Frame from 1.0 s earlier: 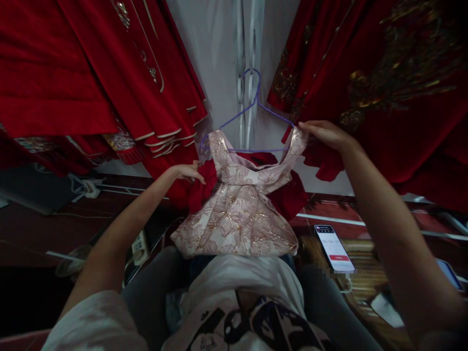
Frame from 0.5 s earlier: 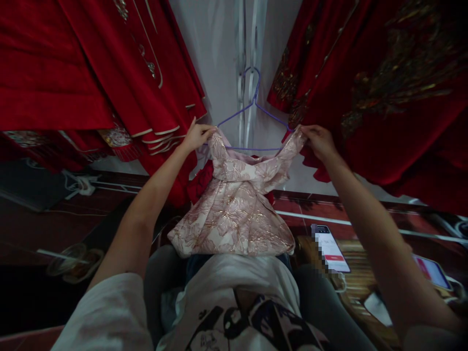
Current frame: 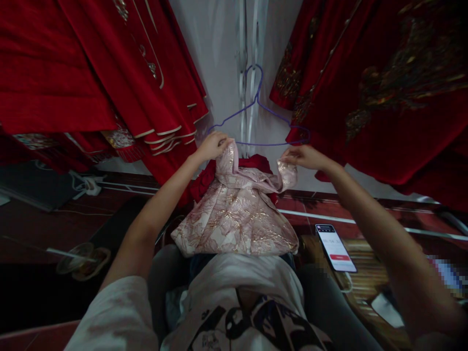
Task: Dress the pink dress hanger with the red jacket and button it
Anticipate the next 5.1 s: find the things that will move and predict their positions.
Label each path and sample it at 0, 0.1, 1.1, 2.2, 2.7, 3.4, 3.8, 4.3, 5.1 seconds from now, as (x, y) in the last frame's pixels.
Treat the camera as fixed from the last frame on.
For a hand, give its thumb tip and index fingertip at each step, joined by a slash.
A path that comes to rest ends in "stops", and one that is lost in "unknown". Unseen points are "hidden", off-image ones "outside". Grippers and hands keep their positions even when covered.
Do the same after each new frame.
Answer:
red jacket with gold clasps: (252, 163) (252, 163) (252, 163) (252, 163) (252, 163) (252, 163) (201, 180) (200, 153) (215, 148)
left hand: (231, 142)/(229, 146) (248, 147)/(247, 150) (248, 147)/(248, 150) (203, 144)/(203, 146) (204, 136)/(204, 138) (209, 135)/(212, 133) (204, 175)/(200, 172) (210, 115)/(209, 120) (228, 113)/(226, 117)
right hand: (282, 160)/(282, 161) (287, 139)/(287, 139) (323, 137)/(323, 136) (294, 123)/(294, 121) (297, 121)/(298, 124) (298, 122)/(299, 125) (296, 122)/(300, 125) (296, 121)/(299, 124) (260, 143)/(260, 146)

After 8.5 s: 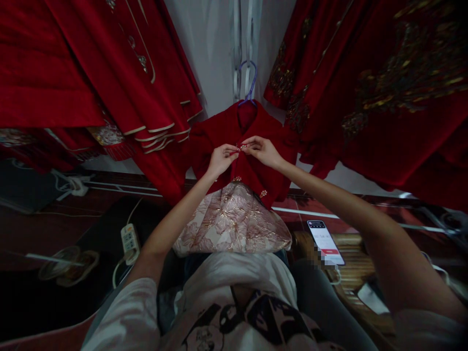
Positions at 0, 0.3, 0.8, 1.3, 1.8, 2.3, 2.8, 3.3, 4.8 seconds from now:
left hand: (238, 155)/(237, 151) (241, 154)/(242, 151) (243, 154)/(244, 152) (245, 154)/(246, 153) (242, 166)/(244, 162) (245, 179)/(248, 179) (234, 155)/(237, 155) (223, 169)/(222, 167) (216, 159)/(217, 158)
right hand: (242, 151)/(243, 146) (242, 149)/(245, 145) (245, 151)/(245, 145) (245, 152)/(246, 146) (245, 179)/(245, 157) (245, 177)/(246, 166) (231, 170)/(236, 164) (225, 170)/(230, 167) (222, 159)/(225, 159)

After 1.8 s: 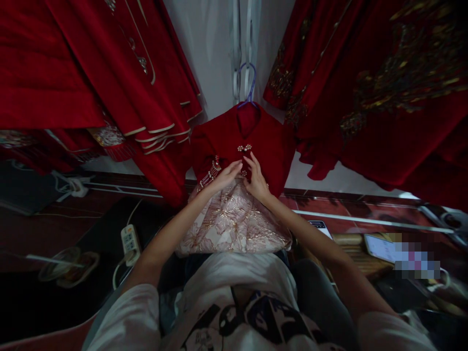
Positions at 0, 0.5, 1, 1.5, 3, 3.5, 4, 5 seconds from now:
left hand: (241, 166)/(244, 162) (245, 179)/(248, 179) (234, 155)/(237, 155) (223, 169)/(222, 167) (215, 160)/(216, 158) (216, 159)/(218, 158) (219, 163)/(218, 160) (217, 183)/(211, 180)
right hand: (244, 179)/(244, 157) (244, 177)/(245, 166) (231, 170)/(235, 164) (224, 170)/(229, 167) (222, 159)/(225, 159) (223, 160)/(225, 160) (222, 159)/(226, 160) (237, 189)/(239, 185)

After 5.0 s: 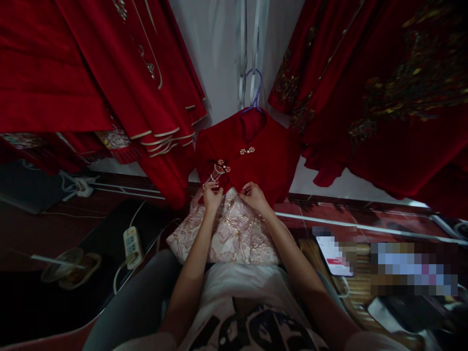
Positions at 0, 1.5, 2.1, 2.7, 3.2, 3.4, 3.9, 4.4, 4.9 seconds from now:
left hand: (221, 188)/(215, 184) (219, 182)/(218, 179) (219, 184)/(218, 181) (207, 182)/(205, 179) (219, 188)/(221, 181) (221, 188)/(224, 182) (223, 185)/(221, 184) (226, 188)/(225, 187) (229, 163)/(230, 169)
right hand: (241, 195)/(243, 190) (221, 181)/(222, 179) (223, 182)/(223, 179) (231, 190)/(228, 187) (229, 187)/(228, 183) (230, 186)/(230, 182) (229, 188)/(228, 184) (230, 188)/(231, 185) (239, 190)/(241, 185)

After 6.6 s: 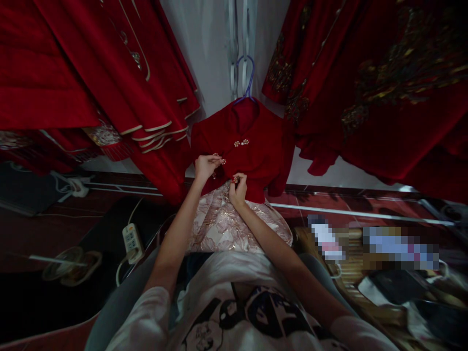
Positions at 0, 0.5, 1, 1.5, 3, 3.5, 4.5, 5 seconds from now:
pink brocade dress: (222, 222) (222, 222) (222, 222) (222, 222) (222, 222) (222, 222) (222, 222) (233, 201)
red jacket with gold clasps: (241, 147) (241, 147) (241, 146) (241, 146) (244, 150) (246, 146) (244, 127) (257, 139)
left hand: (224, 160)/(221, 158) (219, 160)/(221, 156) (221, 159)/(222, 158) (223, 160)/(223, 159) (245, 145)/(243, 141) (242, 138)/(242, 134) (194, 131)/(195, 133) (204, 176)/(204, 171)
right hand: (234, 182)/(234, 177) (233, 182)/(234, 177) (232, 182)/(233, 176) (232, 182)/(233, 177) (232, 182)/(236, 185) (240, 149)/(241, 149) (274, 109)/(278, 121) (278, 115)/(281, 129)

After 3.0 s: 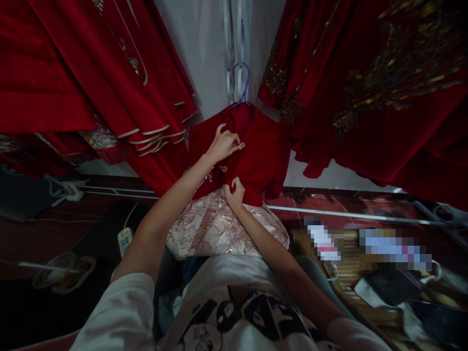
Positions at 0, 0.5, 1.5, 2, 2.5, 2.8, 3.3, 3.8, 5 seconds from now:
pink brocade dress: (219, 225) (219, 225) (219, 225) (230, 204) (230, 204) (230, 204) (229, 210) (229, 208) (230, 205)
red jacket with gold clasps: (240, 153) (241, 149) (239, 131) (252, 143) (195, 181) stops
left hand: (241, 148)/(239, 145) (238, 142)/(238, 138) (191, 134)/(192, 136) (201, 180)/(201, 174) unknown
right hand: (228, 185)/(232, 188) (236, 153)/(237, 153) (269, 114)/(273, 125) (272, 120)/(276, 133) unknown

